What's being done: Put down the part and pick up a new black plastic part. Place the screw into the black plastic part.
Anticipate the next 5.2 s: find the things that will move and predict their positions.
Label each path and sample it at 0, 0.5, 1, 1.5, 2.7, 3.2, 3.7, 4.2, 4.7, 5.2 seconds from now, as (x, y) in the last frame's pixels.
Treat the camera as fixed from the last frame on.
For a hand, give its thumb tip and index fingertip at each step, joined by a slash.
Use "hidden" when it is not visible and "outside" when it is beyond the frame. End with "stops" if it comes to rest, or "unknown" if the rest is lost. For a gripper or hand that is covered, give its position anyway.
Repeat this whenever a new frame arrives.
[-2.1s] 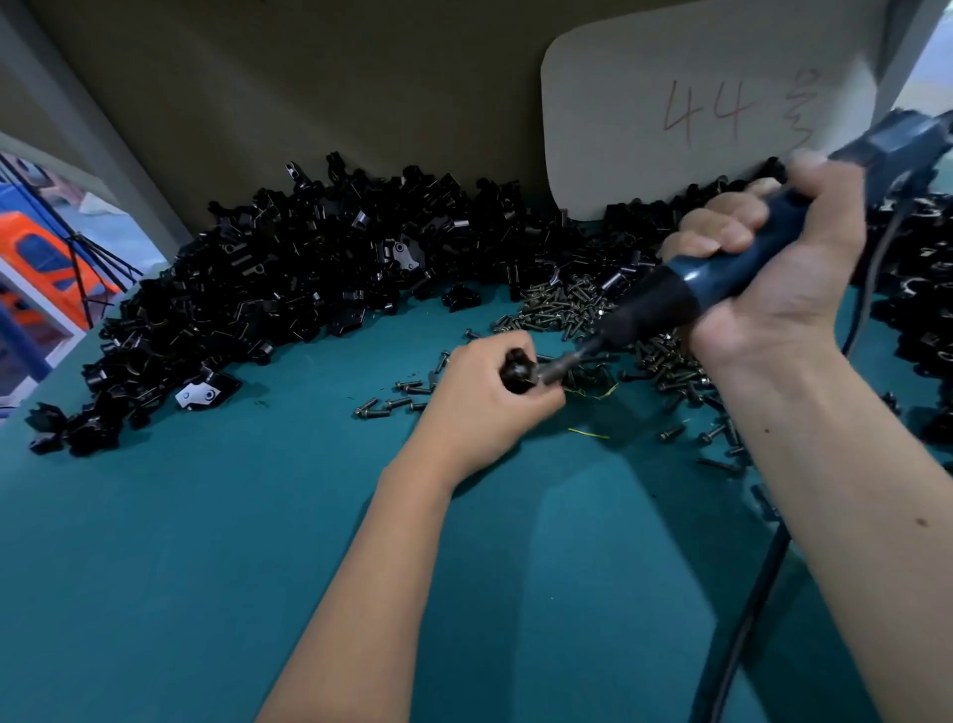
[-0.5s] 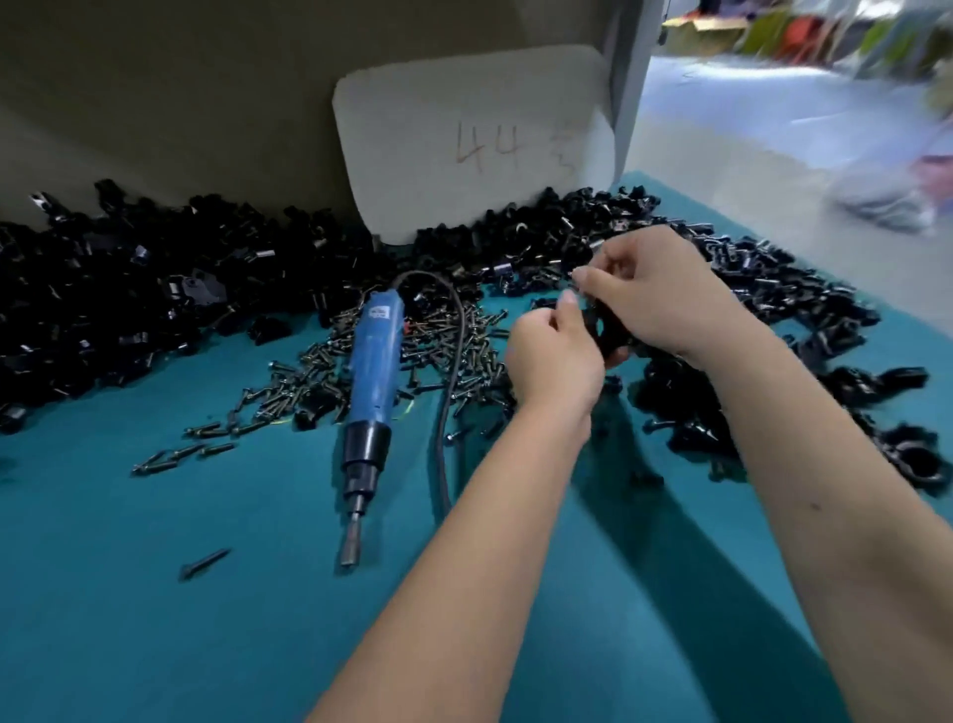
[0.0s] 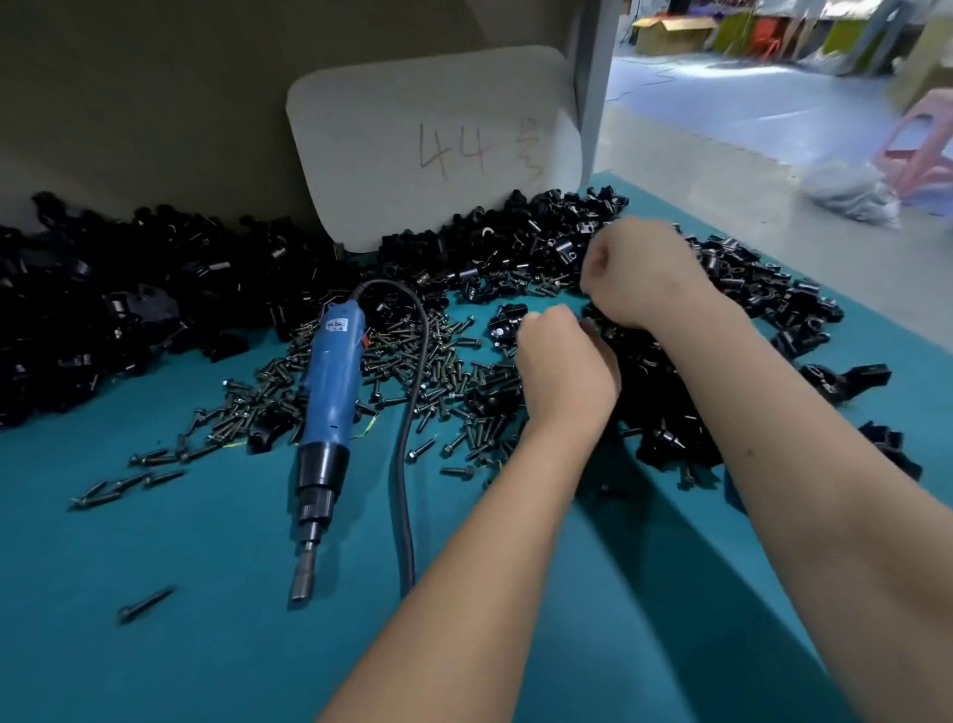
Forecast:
black plastic ring clamp: hidden (502, 304) (364, 297) (291, 318) (259, 355) (248, 345) (465, 289) hidden hidden hidden
black bracket with shiny face: hidden hidden hidden (206, 357) (234, 380) (233, 385) (264, 357) (300, 353) (273, 365) (248, 365)
black plastic ring clamp: hidden hidden hidden hidden hidden hidden hidden (471, 288) (307, 337) (267, 346)
left hand: (563, 334)/(578, 342) (452, 346)/(478, 330) (242, 315)/(267, 314) (235, 356)/(189, 358) (266, 406)/(209, 330) (265, 398)/(228, 382) (281, 357)/(256, 358) (315, 370)/(288, 336) (297, 380)/(265, 349) (251, 357)/(245, 335)
right hand: (610, 276)/(596, 287) (486, 318)/(490, 315) (332, 307)/(339, 304) (261, 328)/(254, 302) (273, 361)/(251, 332) (256, 351)/(247, 319) (471, 314)/(459, 276) (471, 297)/(462, 284) (332, 366)/(281, 316) (292, 355)/(273, 317)

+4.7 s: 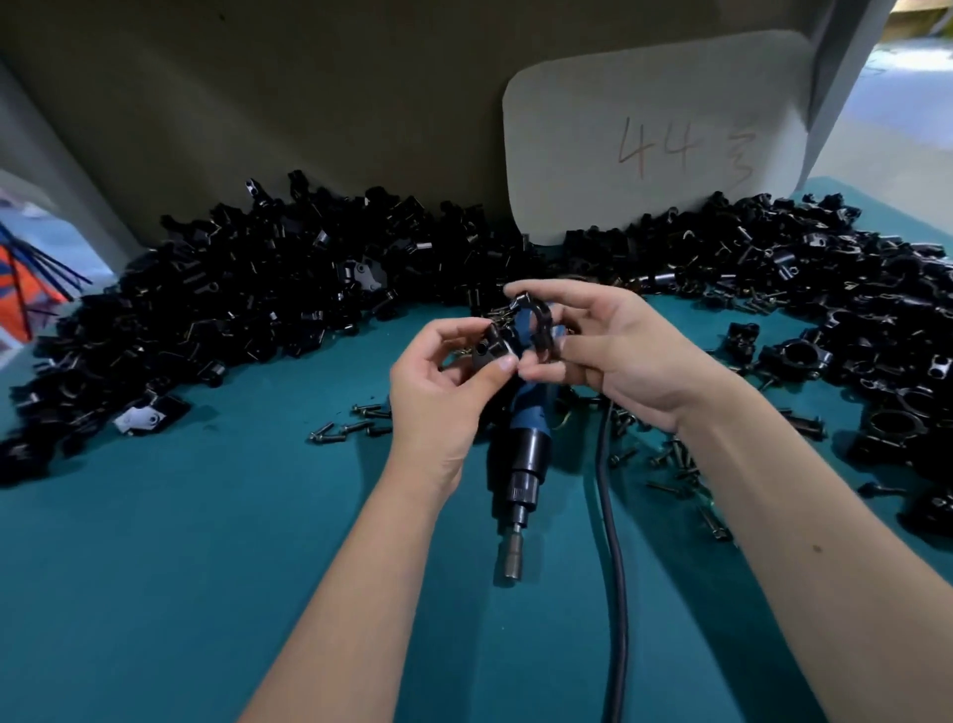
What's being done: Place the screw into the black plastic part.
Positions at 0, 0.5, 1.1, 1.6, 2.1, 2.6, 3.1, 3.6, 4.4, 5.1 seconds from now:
black bracket with shiny face: (496, 346) (479, 342) (502, 336) (496, 331) (452, 344) (294, 353) (319, 353) (474, 364) (459, 371) (461, 374)
black plastic ring clamp: (529, 323) (500, 327) (517, 310) (512, 306) (462, 319) (296, 321) (327, 322) (484, 340) (473, 337) (469, 341)
small metal screw: hidden hidden hidden hidden hidden hidden (407, 372) (489, 321) (509, 304) (487, 320)
left hand: (514, 363)/(494, 329) (488, 336)/(477, 313) (510, 345)/(497, 317) (502, 344)/(496, 314) (461, 320)/(459, 312) (289, 314)/(289, 323) (314, 317)/(318, 323) (481, 353)/(474, 341) (461, 338)/(461, 335) (490, 355)/(477, 340)
right hand: (546, 355)/(511, 300) (522, 339)/(508, 300) (541, 294)/(541, 289) (539, 303)/(532, 287) (475, 313)/(467, 296) (377, 400)/(350, 402) (419, 366)/(392, 365) (493, 316)/(495, 324) (520, 298)/(512, 292) (494, 317)/(508, 323)

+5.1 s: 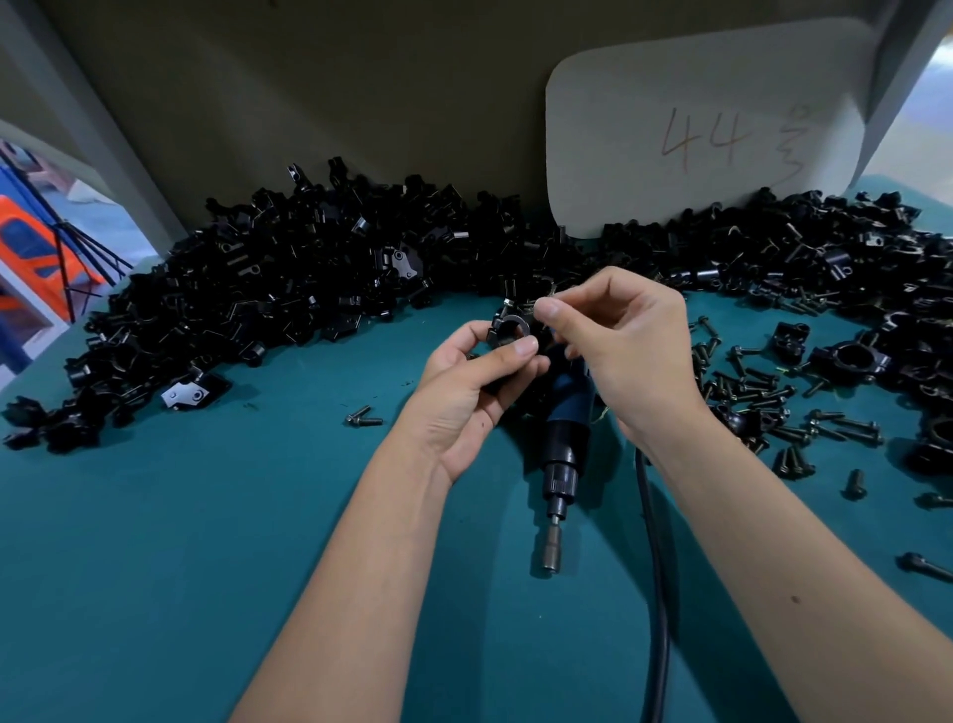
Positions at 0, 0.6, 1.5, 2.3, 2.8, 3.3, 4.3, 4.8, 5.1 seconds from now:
black bracket with shiny face: (503, 362) (497, 368) (511, 379) (510, 379) (516, 377) (525, 366) (537, 359) (532, 358) (535, 365)
black plastic ring clamp: (512, 329) (512, 331) (526, 341) (527, 338) (530, 337) (544, 333) (547, 329) (541, 327) (542, 337)
left hand: (535, 344)/(520, 329) (509, 327)/(521, 325) (526, 320)/(533, 321) (522, 314)/(536, 316) (517, 311)/(541, 319) (531, 326)/(536, 319) (550, 346)/(538, 329) (539, 346)/(525, 329) (556, 352)/(542, 335)
right hand: (538, 305)/(554, 312) (541, 314)/(538, 303) (538, 310)/(528, 312) (549, 303)/(530, 310) (533, 311)/(563, 324) (542, 304)/(542, 313) (548, 312)/(559, 342) (547, 316)/(556, 339) (538, 302)/(560, 364)

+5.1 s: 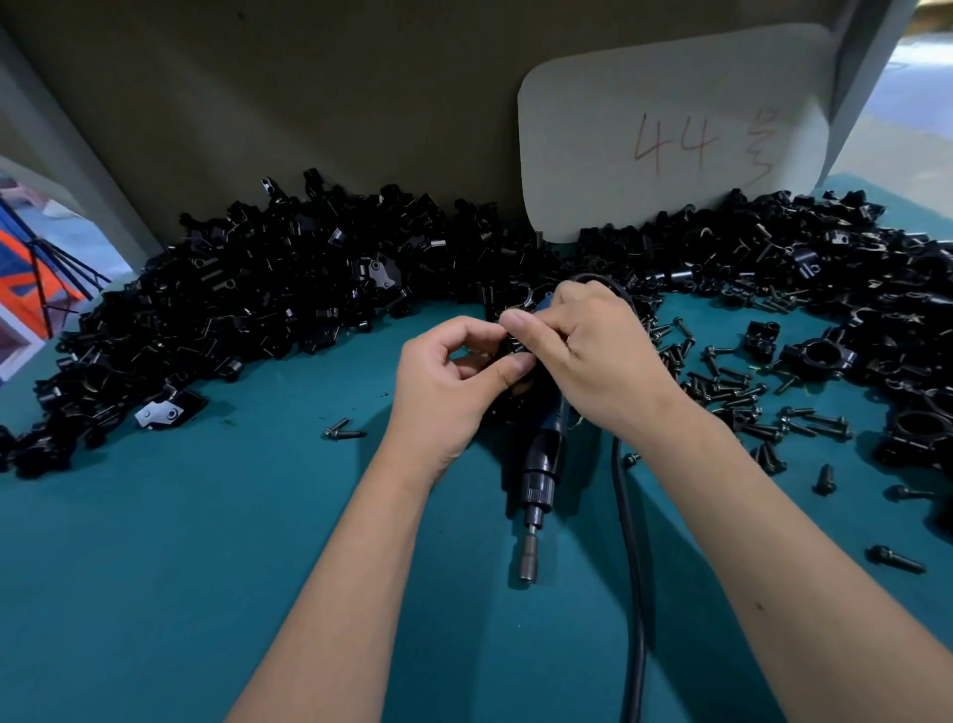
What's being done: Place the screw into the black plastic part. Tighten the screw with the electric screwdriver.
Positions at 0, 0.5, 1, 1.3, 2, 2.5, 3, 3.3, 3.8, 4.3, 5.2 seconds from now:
blue electric screwdriver: (543, 431) (543, 431) (542, 422) (562, 379) (676, 282) (691, 294) (690, 296) (689, 293) (694, 281) (694, 279) (686, 290)
black bracket with shiny face: (509, 373) (506, 373) (448, 380) (447, 387) (444, 412) (477, 433) (478, 434) (479, 433) (481, 432) (481, 432) (431, 431)
black plastic ring clamp: (515, 344) (510, 340) (461, 347) (459, 361) (465, 397) (491, 421) (491, 421) (491, 421) (493, 421) (492, 421) (454, 427)
small metal screw: (508, 326) (504, 328) (490, 355) (481, 345) (492, 396) (511, 416) (510, 420) (511, 420) (510, 419) (509, 419) (471, 426)
left hand: (529, 359)/(515, 343) (516, 363)/(501, 342) (448, 324)/(452, 341) (454, 321)/(456, 348) (468, 365)/(455, 399) (497, 406)/(488, 411) (494, 408)/(481, 410) (499, 411)/(489, 415) (502, 408)/(492, 414) (503, 407)/(491, 413) (476, 407)/(473, 414)
right hand: (509, 310)/(534, 371) (510, 322)/(527, 362) (505, 370)/(582, 332) (543, 318)/(571, 325) (665, 219)/(664, 234) (685, 224)/(683, 259) (695, 221)/(684, 263) (686, 226)/(683, 264) (682, 218)/(684, 249) (679, 215)/(684, 246) (760, 181)/(712, 227)

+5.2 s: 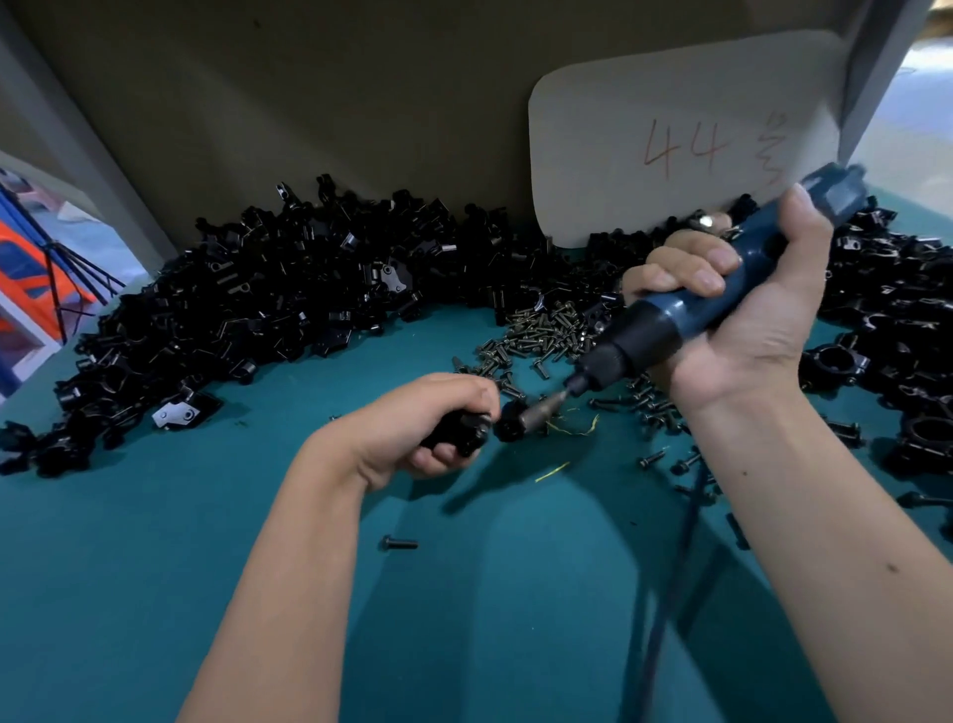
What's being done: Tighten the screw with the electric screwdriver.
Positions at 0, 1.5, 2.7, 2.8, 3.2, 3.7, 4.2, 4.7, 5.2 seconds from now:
blue electric screwdriver: (700, 295) (725, 310) (730, 309) (728, 310) (725, 308) (733, 305) (586, 369) (568, 429) (599, 427)
black bracket with shiny face: (445, 434) (505, 403) (512, 397) (510, 397) (503, 389) (418, 372) (447, 391) (452, 394) (461, 401)
black plastic ring clamp: (468, 429) (510, 389) (517, 381) (515, 379) (508, 372) (420, 351) (458, 367) (463, 370) (475, 368)
left hand: (489, 410)/(486, 417) (552, 399)/(502, 414) (567, 388)/(508, 395) (561, 386)/(503, 393) (551, 375)/(493, 381) (444, 325)/(417, 365) (453, 338)/(465, 377) (455, 340)/(461, 377) (464, 326)/(472, 374)
right hand: (774, 188)/(726, 233) (738, 235)/(724, 275) (748, 238)/(737, 275) (744, 240)/(733, 277) (754, 231)/(731, 269) (788, 200)/(732, 252) (551, 329)/(580, 312) (539, 333)/(580, 355) (616, 317)/(632, 335)

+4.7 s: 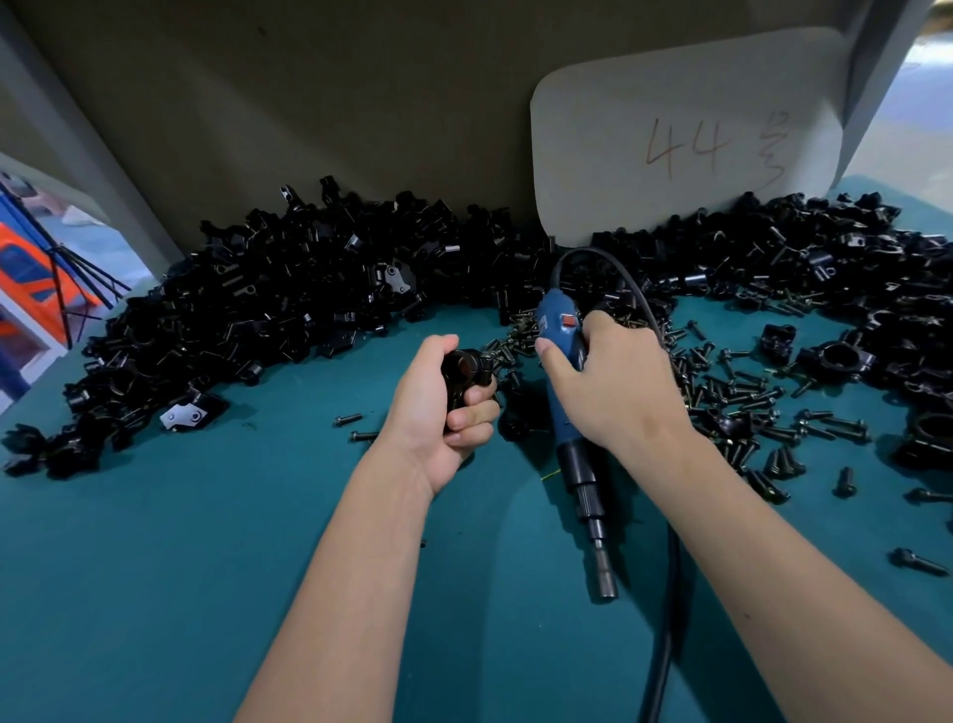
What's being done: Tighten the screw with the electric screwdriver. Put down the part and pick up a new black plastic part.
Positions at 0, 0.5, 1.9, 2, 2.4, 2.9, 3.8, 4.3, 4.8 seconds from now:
blue electric screwdriver: (573, 428) (605, 427) stops
black plastic ring clamp: hidden hidden hidden hidden (772, 280) (646, 278) (541, 312) (524, 346) (560, 301)
black bracket with shiny face: hidden hidden hidden hidden hidden hidden (397, 314) (473, 355) (474, 333)
left hand: (459, 340)/(466, 377) (468, 326)/(477, 374) (760, 339)/(764, 324) (753, 334)/(748, 317) (711, 315)/(733, 287) (564, 308)/(583, 287) (417, 304)/(415, 305) (471, 319)/(487, 340) (501, 353)/(472, 309)
right hand: (544, 333)/(585, 354) (620, 316)/(636, 333) (808, 313)/(735, 273) (803, 311)/(738, 256) (773, 307)/(755, 274) (640, 223)/(629, 288) (529, 259)/(534, 308) (481, 358)/(479, 346) (522, 290)/(534, 297)

